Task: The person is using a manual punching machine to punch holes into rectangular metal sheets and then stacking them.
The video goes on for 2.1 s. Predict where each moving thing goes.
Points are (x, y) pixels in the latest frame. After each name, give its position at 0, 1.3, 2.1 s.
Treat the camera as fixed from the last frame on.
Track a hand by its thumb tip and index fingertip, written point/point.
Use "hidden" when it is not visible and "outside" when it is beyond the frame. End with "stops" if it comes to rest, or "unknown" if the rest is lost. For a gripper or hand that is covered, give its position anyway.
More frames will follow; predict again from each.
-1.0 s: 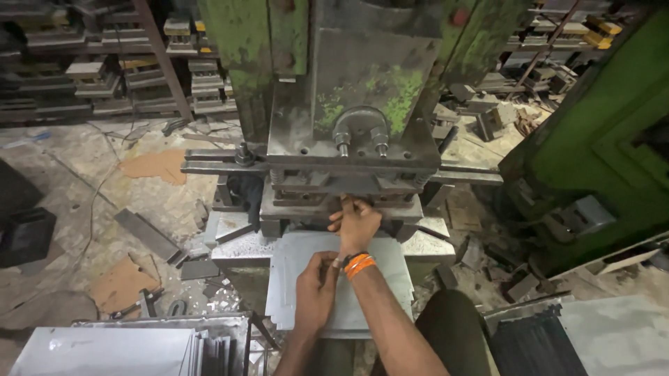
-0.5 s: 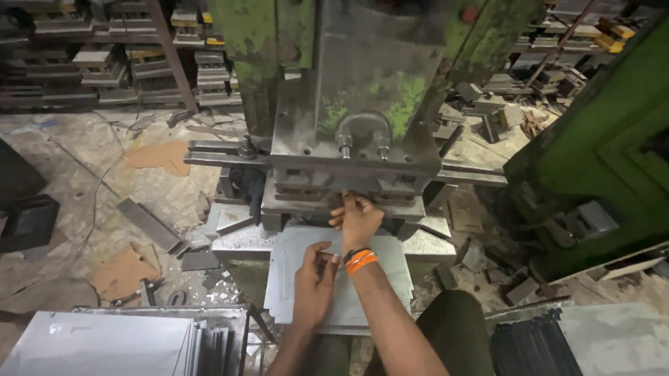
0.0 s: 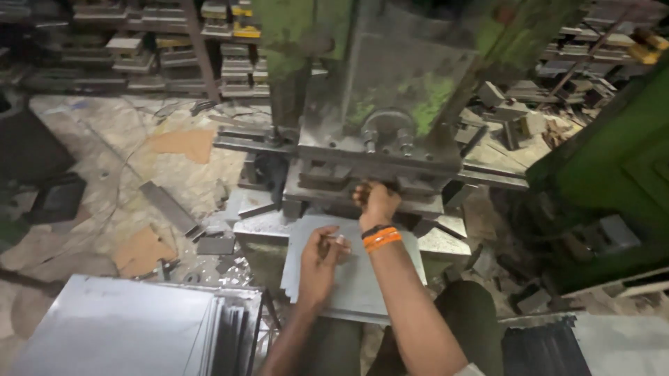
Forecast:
rectangular gray metal sheet: (353, 268) (332, 242) (349, 269)
left hand: (337, 241)/(336, 230) (272, 272)/(270, 250) (335, 254)/(338, 243)
right hand: (370, 184)/(367, 183) (394, 283)/(376, 272) (373, 181)/(364, 186)

